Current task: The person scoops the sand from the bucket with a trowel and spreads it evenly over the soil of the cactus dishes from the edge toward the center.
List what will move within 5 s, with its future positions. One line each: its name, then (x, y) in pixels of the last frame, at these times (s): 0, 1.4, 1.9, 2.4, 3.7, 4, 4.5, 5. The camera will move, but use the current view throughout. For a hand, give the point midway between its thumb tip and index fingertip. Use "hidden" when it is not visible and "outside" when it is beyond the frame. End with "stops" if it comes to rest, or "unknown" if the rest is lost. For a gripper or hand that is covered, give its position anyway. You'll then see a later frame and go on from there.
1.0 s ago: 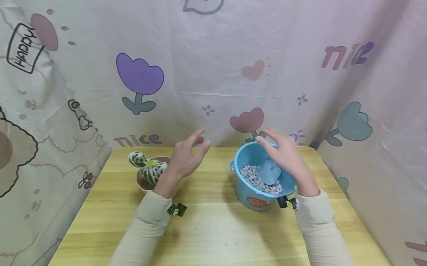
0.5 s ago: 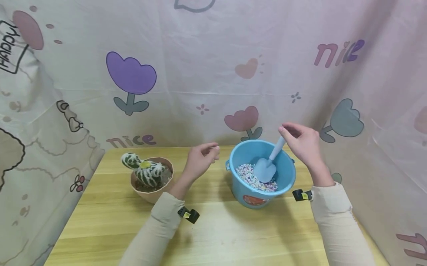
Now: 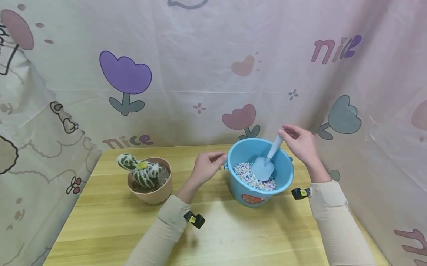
light blue plastic trowel: (269, 158) (263, 153) (261, 157) (256, 163) (257, 158) (254, 165) stops
right hand: (279, 129) (266, 134) (261, 139) (257, 143) (256, 139) (252, 146) stops

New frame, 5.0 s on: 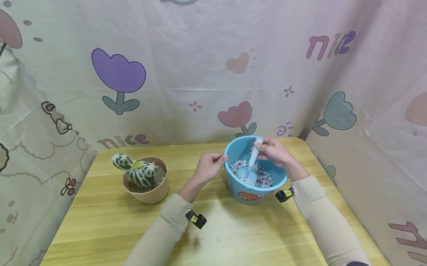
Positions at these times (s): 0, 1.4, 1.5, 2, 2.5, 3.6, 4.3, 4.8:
light blue plastic trowel: (251, 165) (255, 159) (256, 158) (258, 155) (258, 153) (253, 148) (243, 147) (225, 149)
left hand: (224, 156) (223, 156) (223, 156) (223, 157) (223, 156) (216, 153) (200, 147) (178, 143)
right hand: (252, 145) (262, 136) (264, 135) (269, 132) (270, 131) (268, 127) (257, 126) (240, 127)

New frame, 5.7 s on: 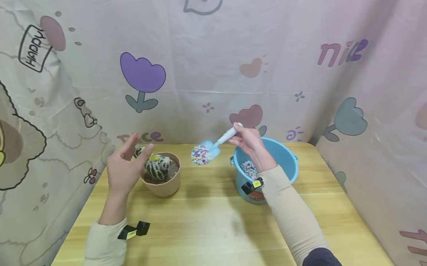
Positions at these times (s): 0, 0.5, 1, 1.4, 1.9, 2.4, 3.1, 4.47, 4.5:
light blue plastic trowel: (216, 144) (208, 143) (200, 143) (196, 143) (193, 143) (192, 143) (189, 143) stops
left hand: (137, 140) (123, 151) (130, 163) (135, 169) (140, 172) stops
right hand: (230, 123) (222, 122) (213, 123) (208, 124) (206, 124) (203, 124) (199, 123) stops

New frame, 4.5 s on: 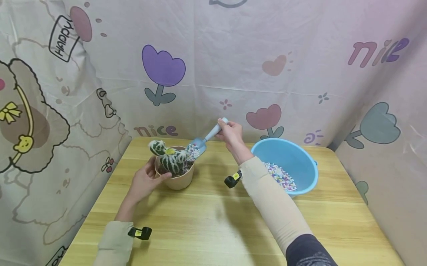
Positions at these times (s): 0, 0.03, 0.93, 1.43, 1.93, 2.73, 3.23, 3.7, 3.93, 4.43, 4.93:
light blue plastic trowel: (204, 140) (204, 140) (206, 138) (206, 138) (207, 138) (205, 139) (206, 136) (220, 131) (224, 130) (240, 129) (261, 128)
left hand: (156, 165) (156, 165) (157, 164) (159, 165) (159, 166) (165, 164) (164, 164) (154, 156) (152, 148) (175, 134) (216, 145)
right hand: (214, 120) (214, 120) (215, 118) (214, 117) (216, 116) (210, 115) (213, 112) (230, 109) (236, 107) (254, 107) (281, 107)

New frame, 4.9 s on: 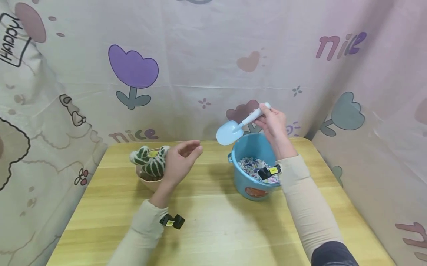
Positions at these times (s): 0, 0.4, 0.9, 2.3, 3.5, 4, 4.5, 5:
light blue plastic trowel: (241, 125) (251, 128) (264, 134) (268, 144) (260, 157) (257, 161) (258, 161) (259, 165)
left hand: (196, 146) (211, 152) (223, 154) (231, 154) stops
right hand: (258, 103) (271, 107) (281, 113) (273, 124) (260, 138) (257, 141) stops

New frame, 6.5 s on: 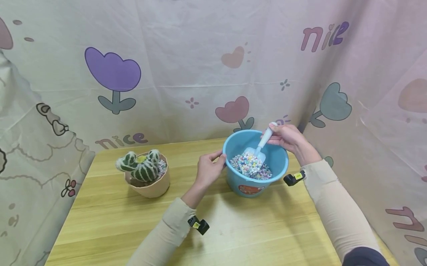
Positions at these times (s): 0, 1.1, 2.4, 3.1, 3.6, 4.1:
light blue plastic trowel: (258, 150) (257, 143) (240, 136) (226, 138) (214, 138) (203, 139)
left hand: (221, 153) (221, 153) (218, 154) (199, 160) (177, 172) (146, 187)
right hand: (265, 126) (269, 119) (251, 113) (237, 113) (224, 114) (214, 114)

